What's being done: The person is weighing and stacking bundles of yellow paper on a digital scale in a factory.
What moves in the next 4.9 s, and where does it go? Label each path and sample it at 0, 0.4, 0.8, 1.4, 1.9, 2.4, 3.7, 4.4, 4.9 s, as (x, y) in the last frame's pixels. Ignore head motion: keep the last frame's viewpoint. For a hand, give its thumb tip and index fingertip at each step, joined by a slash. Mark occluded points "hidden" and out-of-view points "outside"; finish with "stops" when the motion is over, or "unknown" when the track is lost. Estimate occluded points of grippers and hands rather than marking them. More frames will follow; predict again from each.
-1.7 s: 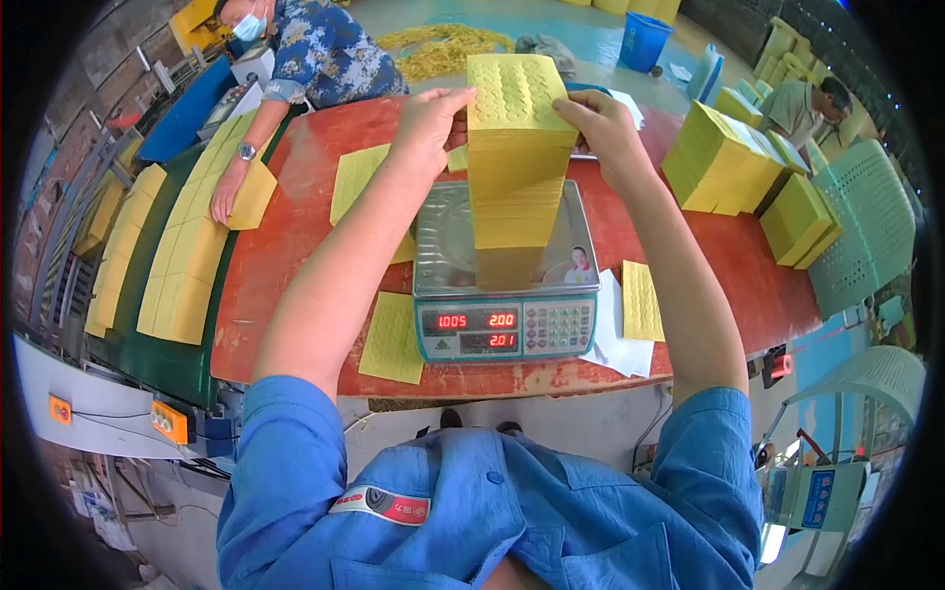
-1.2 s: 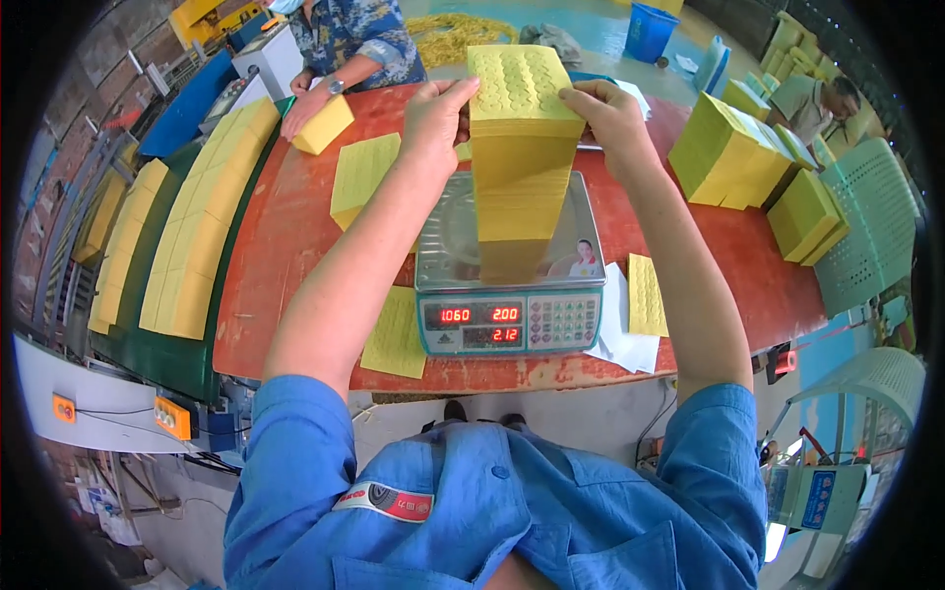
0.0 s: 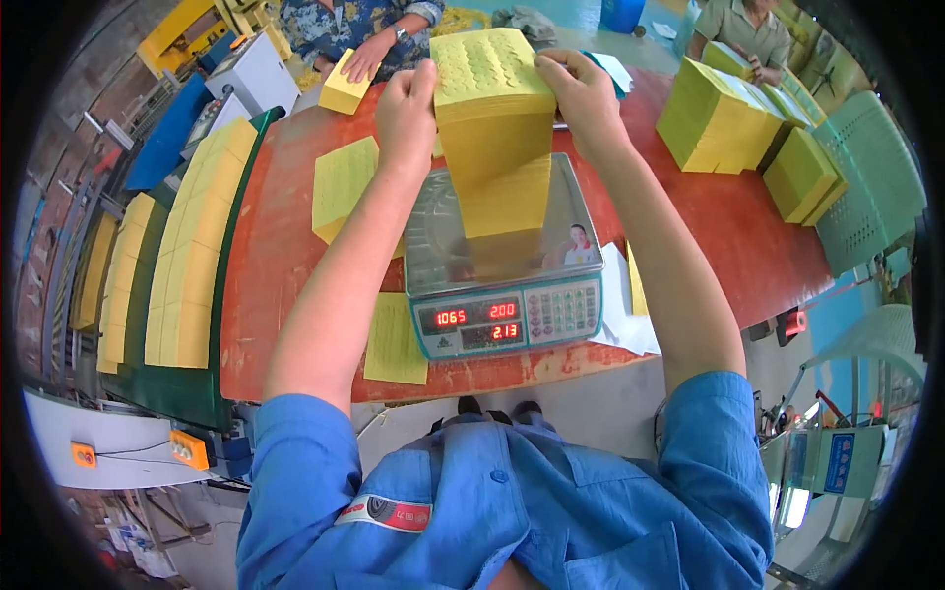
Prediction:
tall yellow paper stack: (498, 155) (498, 155) (498, 155) (498, 155) (498, 155) (498, 155) (498, 155) (498, 155) (495, 136)
thin bunch of embossed yellow sheets: (487, 66) hidden hidden hidden (490, 61) (485, 52) (700, 304) stops
left hand: (422, 65)/(431, 84) (349, 334)/(362, 336) (414, 377)/(429, 375) (431, 346)/(441, 342) (474, 101)/(474, 80) (471, 82)/(465, 81) (385, 355)/(393, 330) (355, 222)/(368, 212) (441, 74)/(463, 95)
right hand: (541, 66)/(539, 64) (602, 271)/(591, 258) (585, 339)/(572, 330) (593, 341)/(581, 337) (557, 350)/(545, 342) (549, 339)/(536, 334) (720, 318)/(718, 299) (727, 294)/(732, 273) (521, 118)/(510, 116)

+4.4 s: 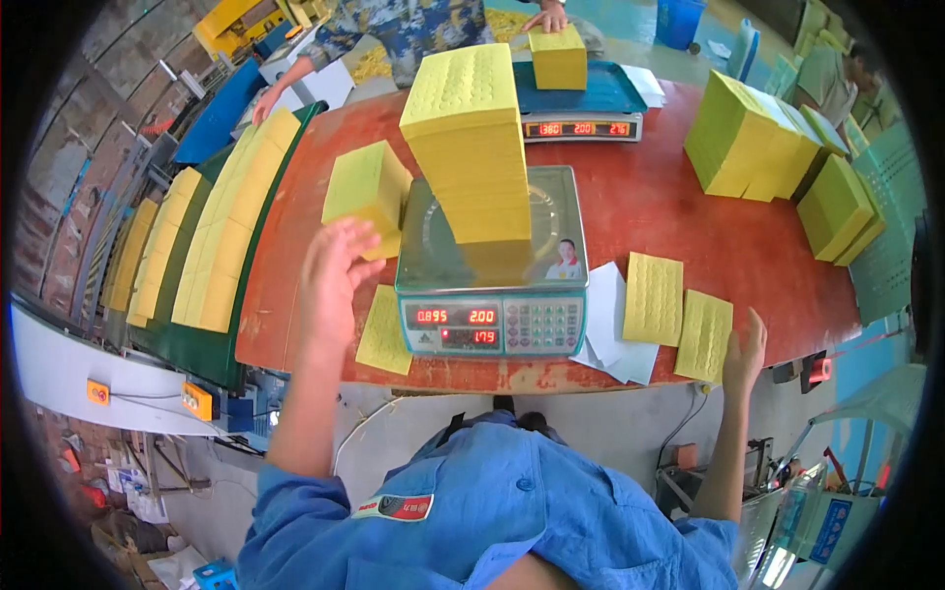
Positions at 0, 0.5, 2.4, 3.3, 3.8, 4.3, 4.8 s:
tall yellow paper stack: (470, 145) (484, 150) (842, 228) (820, 198) (816, 206) stops
left hand: (337, 227)/(355, 218) (430, 88)/(458, 108) (828, 237)/(846, 210) (820, 218)/(841, 193) (716, 276)/(724, 244) (311, 408)/(309, 400) (225, 389)/(219, 381)
right hand: (735, 332)/(744, 309) (525, 130)/(518, 128) (789, 308)/(793, 308) (784, 256)/(790, 259) (781, 271)/(782, 272) (413, 405)/(410, 403) (326, 397)/(322, 397)

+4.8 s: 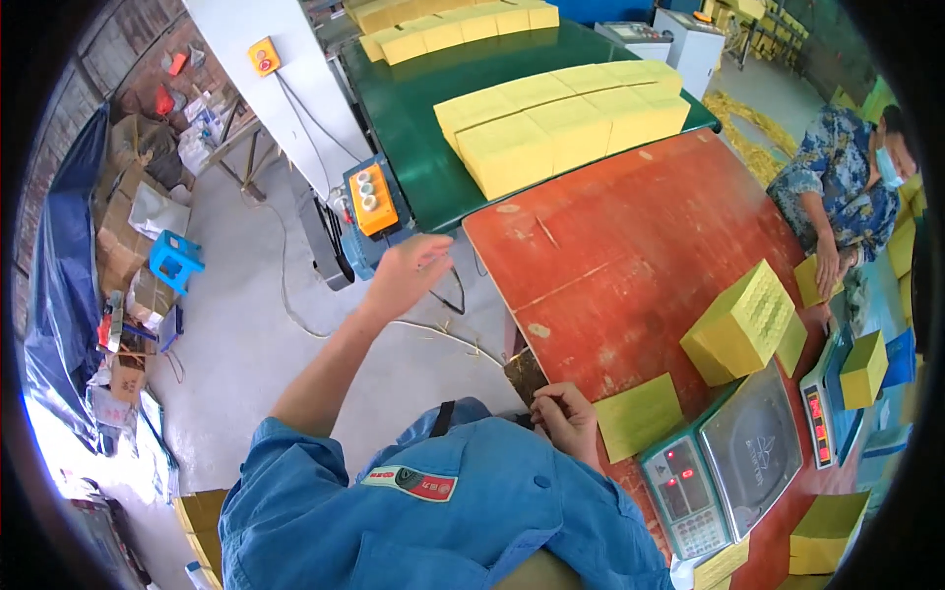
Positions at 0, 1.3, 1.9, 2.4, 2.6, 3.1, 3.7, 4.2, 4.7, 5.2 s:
thick yellow paper bundle: (505, 156) (555, 350) (785, 478) (774, 446) (768, 452) (773, 463) stops
thick yellow paper bundle: (569, 134) (569, 134) (569, 134) (569, 134) (569, 134) (608, 179) (579, 349) (545, 357) (550, 369) (834, 455)
left hand: (449, 262)/(448, 243) (544, 323)/(578, 287) (755, 450)/(760, 449) (698, 396)/(700, 400) (631, 252)/(631, 256) (611, 174)/(601, 146) (549, 291)/(547, 247) (509, 336)/(529, 342) (500, 324)/(529, 328) (839, 417)/(829, 407)
right hand: (541, 401)/(538, 397) (562, 409)/(555, 377) (775, 527)/(797, 508) (786, 462)/(800, 449) (800, 439)/(814, 420) (620, 316)/(635, 293) (584, 345)/(604, 334) (550, 368)/(579, 363) (590, 397)/(605, 384) (822, 475)/(821, 454)

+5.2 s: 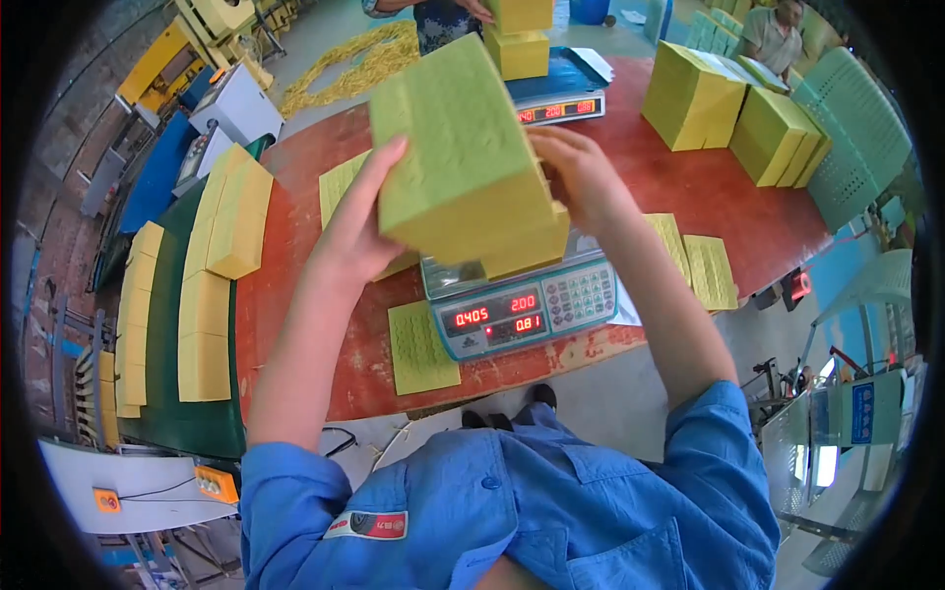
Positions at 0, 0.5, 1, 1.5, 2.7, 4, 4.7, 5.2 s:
thin bunch of embossed yellow sheets: (710, 273) (710, 273) (710, 273) (710, 273) (710, 273) (710, 273) (731, 272) (731, 270)
thick yellow paper bundle: (527, 248) (527, 248) (527, 248) (511, 226) (502, 211) stops
thick yellow paper bundle: (455, 150) (497, 144) (496, 153) (489, 137) stops
left hand: (397, 152)/(424, 145) (455, 109)/(464, 129) (443, 120)/(455, 141) (451, 176)/(461, 172) (357, 345)/(387, 331) (666, 289)/(662, 260) (666, 256)/(657, 245) (702, 287)/(698, 275)
right hand: (527, 144)/(509, 141) (540, 136)/(522, 141) (544, 150)/(530, 147) (552, 159)/(530, 150) (615, 360)/(604, 333) (740, 318)/(732, 313) (737, 316)/(731, 321) (737, 309)/(734, 307)

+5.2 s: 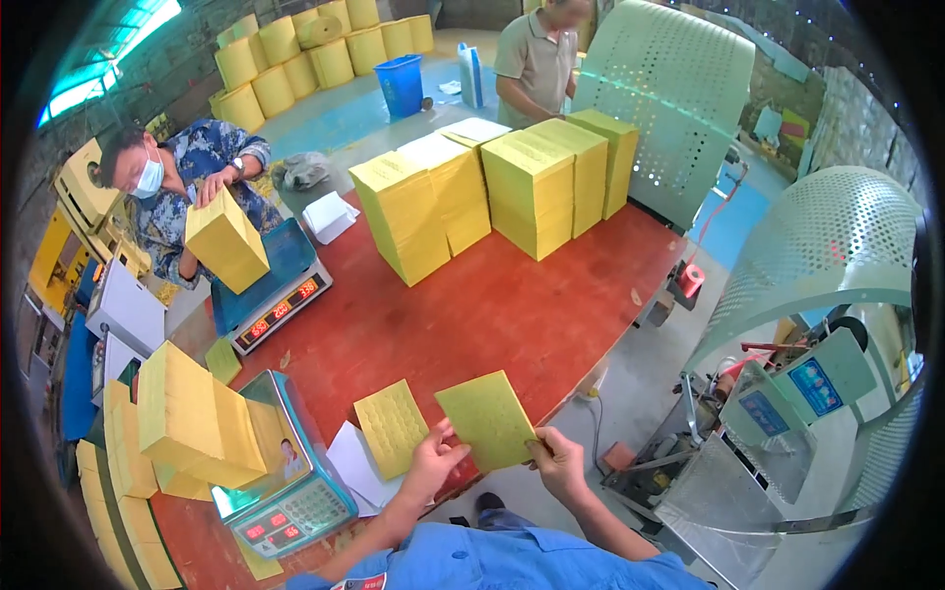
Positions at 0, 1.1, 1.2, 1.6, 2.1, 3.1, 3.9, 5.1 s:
thin bunch of embossed yellow sheets: (487, 420) (265, 454) (200, 429) (164, 369) (173, 370) hidden hidden hidden
thin bunch of embossed yellow sheets: (391, 428) (391, 428) (391, 428) (391, 428) (391, 428) (391, 428) (391, 428) (482, 454)
left hand: (464, 446)/(461, 431) (246, 487)/(247, 491) (177, 467)/(184, 475) (135, 386)/(141, 400) (148, 384)/(153, 402) (191, 550)/(204, 560) (248, 544)/(260, 552) (437, 470)/(440, 464)
right hand: (531, 443)/(528, 440) (335, 453)/(333, 450) (250, 435)/(255, 435) (165, 365)/(176, 371) (179, 371)/(189, 375) (285, 492)/(295, 508) (383, 509)/(384, 524) (505, 461)/(498, 449)

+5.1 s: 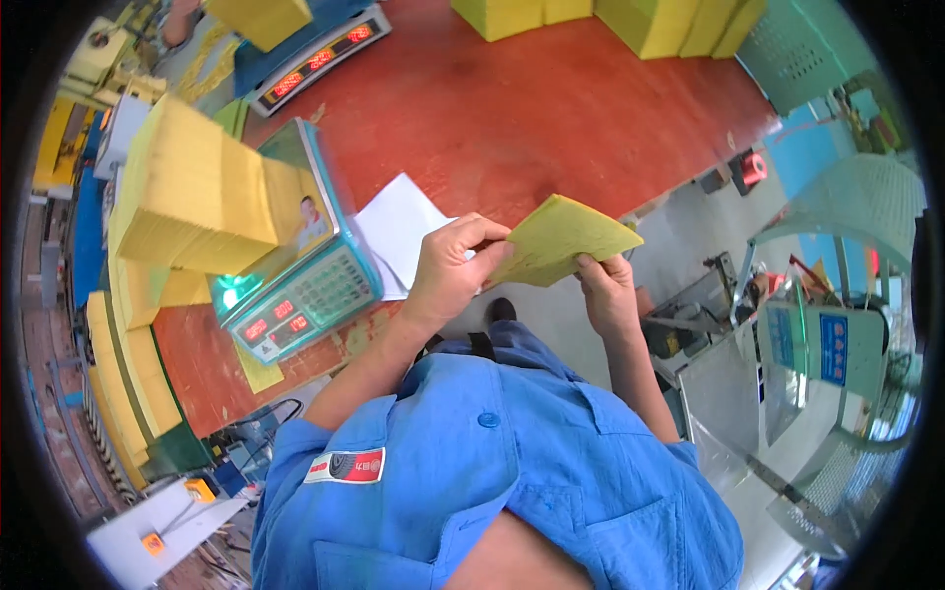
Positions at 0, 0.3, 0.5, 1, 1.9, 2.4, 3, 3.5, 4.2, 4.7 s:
thin bunch of embossed yellow sheets: (561, 240) (416, 240) (199, 208) (161, 131) (164, 141) (149, 158) hidden hidden hidden hidden
left hand: (505, 250)/(509, 243) (361, 267)/(360, 265) (164, 257)/(176, 272) (132, 160)/(139, 175) (140, 169)/(147, 185) (117, 228)/(129, 244) (198, 383)/(212, 398) (215, 394)/(231, 406) (153, 289)/(156, 285) (157, 269)/(164, 262)
right hand: (579, 258)/(573, 241) (467, 248)/(461, 239) (236, 188)/(239, 173) (156, 111)/(170, 90) (170, 115)/(186, 78) (178, 115)/(174, 109) (334, 239)/(318, 229) (400, 268)/(379, 261) (289, 347)/(280, 347) (274, 358)/(268, 356)

